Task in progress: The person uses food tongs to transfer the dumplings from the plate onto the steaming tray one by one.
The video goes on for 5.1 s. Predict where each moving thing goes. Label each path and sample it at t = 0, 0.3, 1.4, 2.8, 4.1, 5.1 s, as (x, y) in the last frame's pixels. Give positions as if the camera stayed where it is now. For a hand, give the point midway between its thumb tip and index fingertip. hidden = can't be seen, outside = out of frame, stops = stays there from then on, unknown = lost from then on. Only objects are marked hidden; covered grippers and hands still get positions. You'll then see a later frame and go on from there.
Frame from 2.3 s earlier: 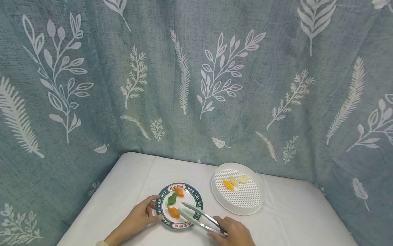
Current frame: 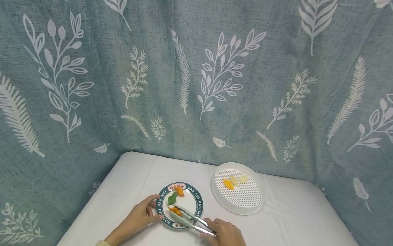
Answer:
metal tongs with green tips: (193, 221) (199, 217) (230, 203) (245, 202) (233, 200) (205, 206)
orange dumpling: (176, 211) (181, 206) (212, 187) (229, 187) (227, 194) (227, 194)
right hand: (206, 224) (211, 222) (240, 208) (255, 206) (242, 204) (217, 210)

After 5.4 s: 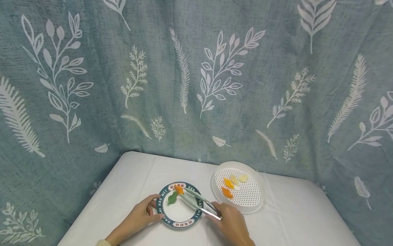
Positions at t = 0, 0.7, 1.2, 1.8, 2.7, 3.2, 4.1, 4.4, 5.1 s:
metal tongs with green tips: (201, 204) (194, 201) (193, 201) (204, 199) (233, 198) (248, 198) (259, 201) (258, 201) (255, 198)
orange dumpling: (179, 190) (179, 190) (179, 189) (189, 185) (215, 182) (232, 181) (243, 184) (242, 187) (238, 192)
right hand: (211, 208) (207, 204) (205, 204) (215, 202) (242, 202) (257, 203) (268, 205) (265, 205) (263, 203)

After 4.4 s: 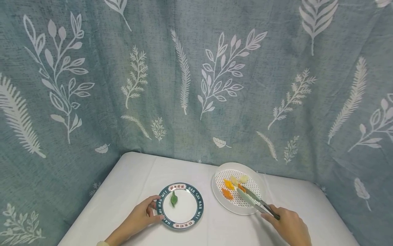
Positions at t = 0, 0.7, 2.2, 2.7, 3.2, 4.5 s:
metal tongs with green tips: (258, 202) (255, 200) (209, 210) (197, 216) (195, 213) (190, 207)
right hand: (266, 207) (264, 204) (220, 215) (209, 221) (208, 218) (201, 210)

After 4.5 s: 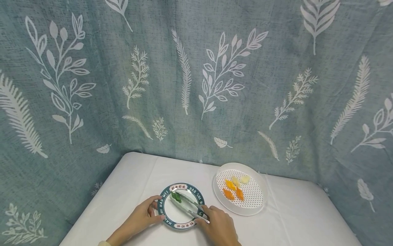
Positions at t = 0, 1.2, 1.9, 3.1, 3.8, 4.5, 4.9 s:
metal tongs with green tips: (191, 207) (211, 200) (233, 200) (263, 199) (261, 199) (261, 198) (254, 199)
green dumpling: (177, 197) (195, 187) (216, 183) (252, 184) (248, 186) (244, 188) (244, 188)
right hand: (202, 210) (222, 205) (242, 203) (271, 204) (269, 206) (268, 204) (262, 203)

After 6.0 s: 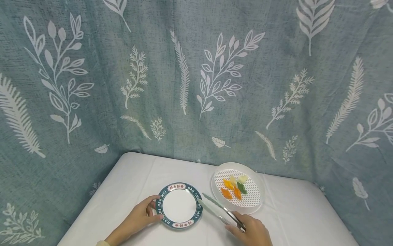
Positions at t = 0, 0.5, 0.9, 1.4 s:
metal tongs with green tips: (223, 213) (212, 221) stops
right hand: (231, 216) (223, 223) stops

